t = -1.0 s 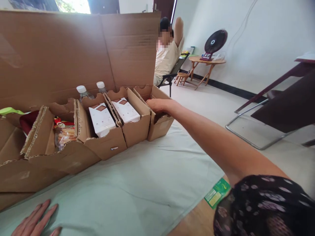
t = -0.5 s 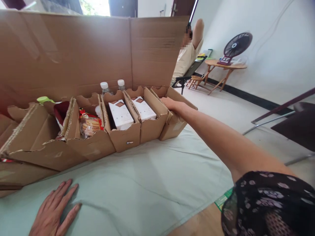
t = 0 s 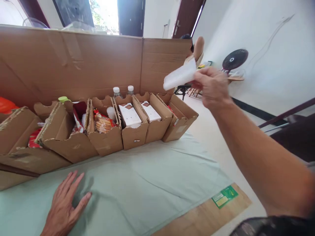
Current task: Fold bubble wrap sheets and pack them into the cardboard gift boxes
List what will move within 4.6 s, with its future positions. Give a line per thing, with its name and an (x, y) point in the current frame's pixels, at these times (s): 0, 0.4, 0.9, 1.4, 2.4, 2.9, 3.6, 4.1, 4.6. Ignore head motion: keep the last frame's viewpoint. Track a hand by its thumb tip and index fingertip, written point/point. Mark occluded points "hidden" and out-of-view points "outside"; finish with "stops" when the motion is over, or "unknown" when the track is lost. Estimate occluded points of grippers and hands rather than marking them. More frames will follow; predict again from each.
bunch of bubble wrap sheets: (180, 75) (111, 186) (101, 187) (103, 186) (100, 186) (104, 188) (73, 206) (80, 203) outside
rolled bubble wrap piece: (111, 113) (111, 113) (111, 113) (111, 113) (111, 113) (111, 113) (111, 113) (104, 105) hidden
left hand: (89, 192)/(86, 173) (111, 187)/(114, 177) (99, 186)/(96, 191) (101, 189)/(103, 175) (98, 196)/(99, 185) (101, 194)/(98, 172) (74, 210)/(73, 180) (77, 204)/(79, 187) outside/(57, 216)
right hand: (187, 76)/(188, 80) (130, 146)/(129, 147) (158, 120)/(154, 123) (155, 116)/(155, 117) (135, 126)/(130, 128) (131, 114)/(132, 116) (96, 106)/(93, 104) (102, 98)/(105, 96) (22, 145)/(35, 143)

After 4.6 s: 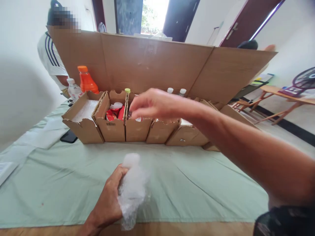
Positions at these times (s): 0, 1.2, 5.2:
bunch of bubble wrap sheets: (133, 189) (118, 180) (59, 136)
left hand: (136, 194)/(135, 177) (110, 187)/(104, 160) (24, 148)/(25, 137)
right hand: (135, 120)/(135, 121) (104, 115)/(103, 119) (58, 143)/(61, 144)

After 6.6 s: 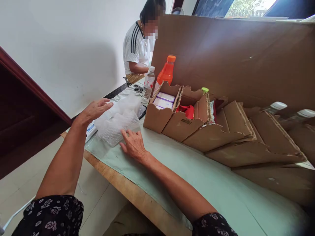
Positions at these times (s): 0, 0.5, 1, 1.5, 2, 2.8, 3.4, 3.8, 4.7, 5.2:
small bubble wrap sheet: hidden hidden hidden hidden hidden hidden hidden hidden (85, 140) (174, 180)
left hand: (113, 103)/(111, 102) (136, 131)/(140, 128) (158, 161)/(160, 154) (172, 197)/(182, 186) (174, 198)/(180, 186) (260, 232)/(255, 195) outside/(290, 216) (199, 232)/(205, 216) (79, 144)/(79, 143) (174, 213)/(175, 197)
right hand: (121, 143)/(120, 130) (133, 154)/(131, 142) (192, 204)/(186, 193) outside outside outside outside outside/(231, 233) (150, 174)/(144, 168) (188, 184)/(186, 172)

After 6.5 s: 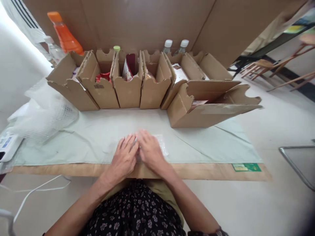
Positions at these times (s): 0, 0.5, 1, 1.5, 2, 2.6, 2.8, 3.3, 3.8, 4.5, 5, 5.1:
small bubble wrap sheet: (140, 146) (148, 149) (142, 148) (143, 135) (145, 145) (146, 144) (145, 144) (141, 142) (142, 144) (143, 146) (141, 144) (139, 145)
left hand: (131, 151)/(136, 140) (133, 155)/(136, 142) (119, 152)/(119, 140) (116, 141)/(119, 142) (124, 150)/(131, 143) (128, 145)/(129, 139) (127, 145)/(128, 142) (122, 144)/(123, 134) (125, 145)/(126, 135) (124, 156)/(126, 147) (120, 161)/(126, 152) (119, 165)/(127, 152)
right hand: (143, 146)/(138, 134) (160, 151)/(160, 138) (163, 152)/(161, 143) (167, 139)/(165, 141) (161, 150)/(155, 144) (162, 142)/(162, 139) (163, 141)/(160, 139) (154, 143)/(153, 133) (155, 141)/(149, 133) (158, 149)/(151, 138) (141, 169)/(135, 164) (142, 165)/(136, 163)

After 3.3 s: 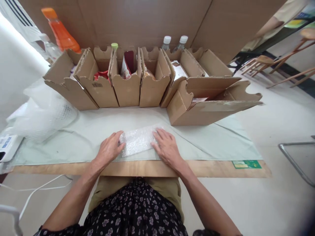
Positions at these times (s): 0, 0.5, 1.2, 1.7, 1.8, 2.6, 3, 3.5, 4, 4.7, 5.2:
small bubble wrap sheet: (140, 140) (141, 142) (142, 144) (140, 142) (138, 142) (139, 142) (139, 143) (139, 142) (138, 136) (143, 151) (259, 105)
left hand: (121, 142)/(123, 132) (125, 143)/(126, 133) (124, 154)/(125, 145) (119, 159)/(125, 150) (118, 163)/(126, 150) (131, 153)/(134, 146) (132, 158)/(136, 154) (135, 152)/(137, 146) (132, 140)/(133, 135) (143, 149)/(139, 143) (196, 115)/(204, 100)
right hand: (153, 140)/(153, 131) (154, 139)/(148, 131) (157, 147)/(151, 136) (140, 166)/(134, 162) (142, 163)/(136, 161) (149, 163)/(145, 155) (146, 155)/(141, 152) (147, 152)/(143, 149) (145, 144)/(142, 139) (148, 158)/(148, 145) (274, 112)/(274, 108)

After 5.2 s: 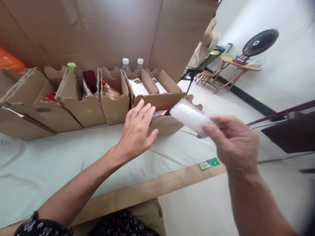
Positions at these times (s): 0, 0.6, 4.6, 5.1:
brown cardboard gift box: (167, 118) (172, 119) (190, 98) (188, 91)
left hand: (152, 131)/(156, 116) (157, 131)/(164, 132) (163, 139)/(158, 122) (162, 139)/(157, 122)
right hand: (201, 124)/(202, 120) (173, 110)/(174, 112) (178, 112)/(203, 102) (174, 108)/(181, 94)

